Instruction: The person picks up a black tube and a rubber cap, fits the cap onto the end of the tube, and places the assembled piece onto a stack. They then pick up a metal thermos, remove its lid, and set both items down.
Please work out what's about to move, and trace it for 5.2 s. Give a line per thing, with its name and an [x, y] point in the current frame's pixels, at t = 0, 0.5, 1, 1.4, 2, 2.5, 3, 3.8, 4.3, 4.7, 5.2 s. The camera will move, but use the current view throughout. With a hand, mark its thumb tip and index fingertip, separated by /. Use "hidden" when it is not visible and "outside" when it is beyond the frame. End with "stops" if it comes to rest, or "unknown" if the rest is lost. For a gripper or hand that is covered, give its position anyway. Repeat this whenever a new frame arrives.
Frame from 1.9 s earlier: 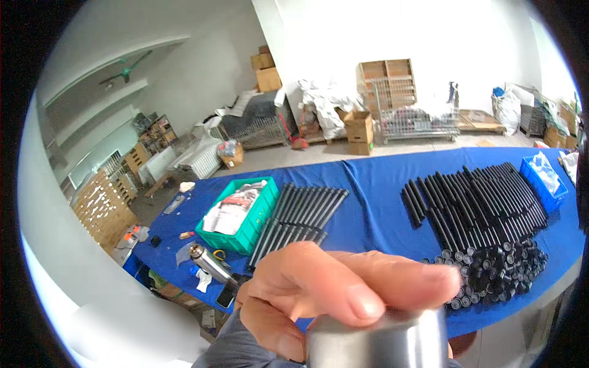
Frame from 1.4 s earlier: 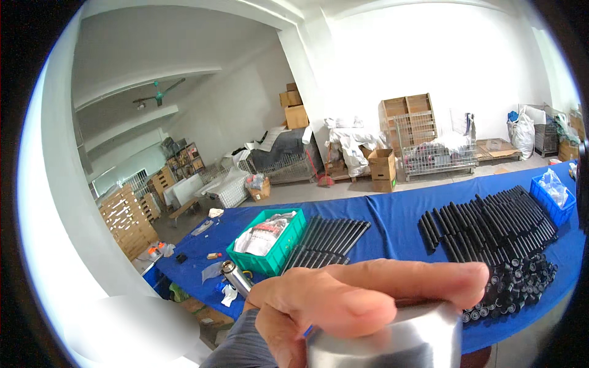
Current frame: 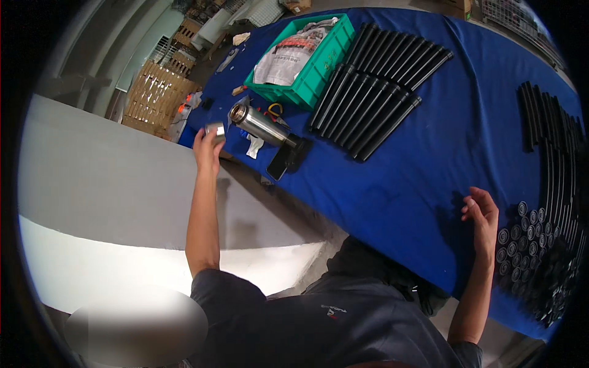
steel thermos lid cup: [215, 132] [235, 108] [236, 109] [236, 109] [236, 111] [238, 109] [236, 110] [234, 111] [236, 110] [229, 111] [224, 108]
left hand: [210, 128]/[204, 126] [236, 102]/[228, 98] [239, 107]/[229, 97] [233, 115]/[239, 93] [238, 98]/[228, 102] [235, 111]/[238, 94] [239, 97]/[226, 96] [237, 102]/[225, 97] [241, 102]/[231, 93] [231, 101]/[226, 91] [223, 100]/[218, 91]

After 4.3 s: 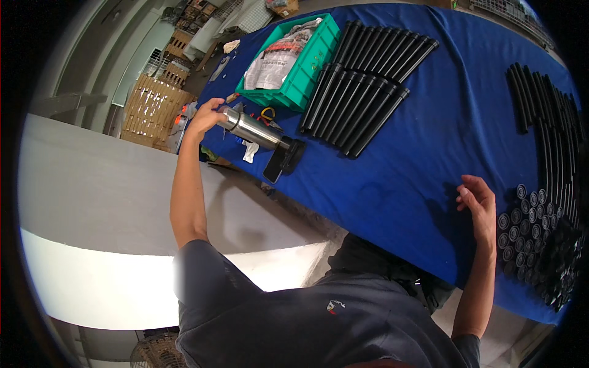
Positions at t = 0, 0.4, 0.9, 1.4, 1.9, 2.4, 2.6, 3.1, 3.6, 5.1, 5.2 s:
black tube: [518, 101] [518, 101] [518, 101] [518, 101] [514, 96] [489, 92] [467, 116] [445, 146] [441, 151] [431, 148] [424, 143]
black tube: [525, 96] [525, 96] [525, 96] [525, 96] [523, 98] [501, 95] [482, 120] [466, 151] stops
black rubber cap: [503, 240] [503, 240] [503, 240] [503, 240] [503, 240] [503, 240] [503, 240] [503, 240] [504, 222] [500, 154] [500, 154]
left hand: [232, 110]/[223, 102] [224, 109]/[218, 100] [216, 109]/[211, 100] [462, 90]/[458, 63] [528, 145]/[525, 93] [500, 115]/[503, 102] [468, 146]/[478, 131] [463, 166]/[465, 152] [490, 228]/[496, 210] [428, 148]/[426, 120] [422, 144]/[419, 116]
right hand: [463, 188]/[461, 178] [458, 189]/[458, 178] [454, 186]/[453, 177] [447, 190]/[447, 186] [442, 197]/[443, 191] [443, 194]/[446, 190] [442, 196]/[444, 194] [432, 207]/[437, 211] [432, 217]/[428, 195] [441, 198]/[447, 200] [443, 194]/[447, 194]

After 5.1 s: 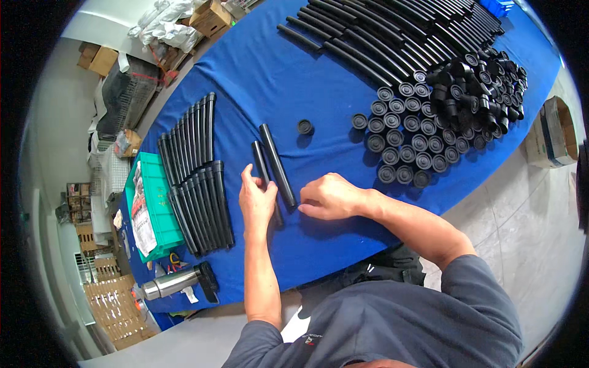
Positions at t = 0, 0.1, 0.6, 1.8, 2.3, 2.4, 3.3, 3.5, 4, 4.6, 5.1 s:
black tube: [267, 184] [261, 184] [282, 212] [299, 227] [295, 229] [285, 233] [298, 234] [298, 237] [295, 236] [295, 239] [298, 240]
left hand: [270, 181]/[249, 166] [265, 183]/[245, 168] [266, 208]/[266, 199] [280, 242]/[287, 234] [281, 253]/[281, 231] [253, 258]/[255, 236] [294, 254]/[290, 228] [291, 254]/[287, 235] [293, 251]/[294, 229] [283, 240]/[295, 235] [290, 253]/[294, 241]
right hand: [304, 210]/[313, 203] [300, 207]/[308, 200] [306, 221]/[275, 199] [304, 245]/[292, 233] [299, 222]/[299, 213] [298, 210]/[299, 206] [309, 249]/[287, 237] [312, 250]/[286, 239] [310, 248]/[285, 239] [307, 250]/[290, 240] [311, 254]/[286, 241]

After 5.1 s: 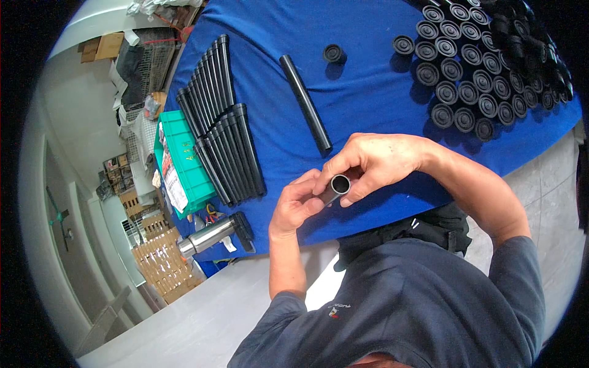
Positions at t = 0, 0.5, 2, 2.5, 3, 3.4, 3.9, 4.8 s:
black tube: [333, 190] [326, 173] [320, 76] [310, 36] [313, 159] [305, 161] [291, 142] [300, 122]
black tube: [306, 103] [306, 103] [306, 103] [313, 33] [317, 30] stops
black rubber cap: [334, 54] [334, 54] [362, 127] [368, 130] [349, 122] [355, 145] [356, 119] [356, 105]
left hand: [323, 205]/[330, 188] [314, 171]/[312, 164] [337, 92]/[321, 92] [334, 43]/[326, 53] [306, 154]/[327, 143] [285, 165]/[307, 146] [289, 138]/[298, 124] [322, 114]/[314, 104]
right hand: [346, 211]/[318, 194] [334, 177]/[331, 165] [362, 127]/[352, 112] [362, 134]/[359, 115] [352, 129]/[349, 116] [343, 155]/[339, 140] [345, 126]/[349, 121] [358, 119]/[351, 97]

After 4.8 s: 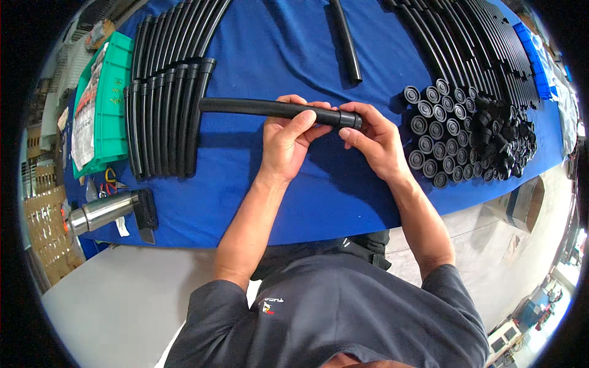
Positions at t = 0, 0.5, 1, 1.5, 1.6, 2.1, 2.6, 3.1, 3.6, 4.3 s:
black tube: [279, 109] [280, 110] [283, 100] [296, 93] [296, 95] [296, 101] stops
black rubber cap: [351, 121] [353, 122] [351, 120] [357, 127] [357, 127] [355, 133] [348, 131] [352, 134] stops
left hand: [308, 112]/[303, 99] [312, 112]/[307, 100] [311, 103]/[309, 94] [296, 89]/[295, 77] [297, 91]/[295, 83] [297, 96]/[292, 86] [295, 96]/[292, 85] [295, 98]/[293, 88] [297, 97]/[292, 88] [294, 93]/[293, 86]
right hand: [341, 133]/[340, 111] [342, 133]/[345, 112] [339, 131]/[345, 109] [338, 132]/[346, 116] [335, 131]/[342, 117] [335, 135]/[342, 118] [330, 131]/[341, 111] [330, 137]/[336, 117] stops

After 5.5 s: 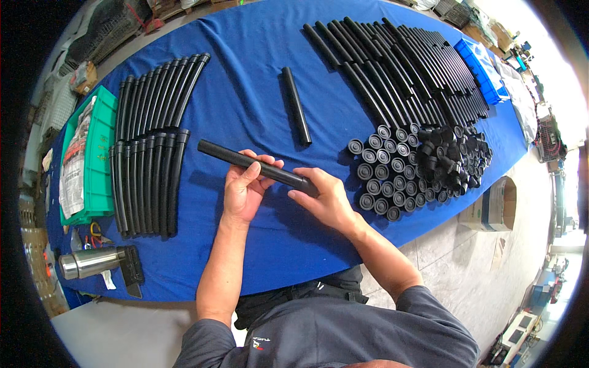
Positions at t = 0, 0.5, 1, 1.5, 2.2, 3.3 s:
right hand: [291, 192]/[297, 169] [293, 190]/[298, 172] [292, 193]/[296, 171] [293, 193]/[297, 172] [295, 193]/[297, 184] [294, 193]/[299, 170]

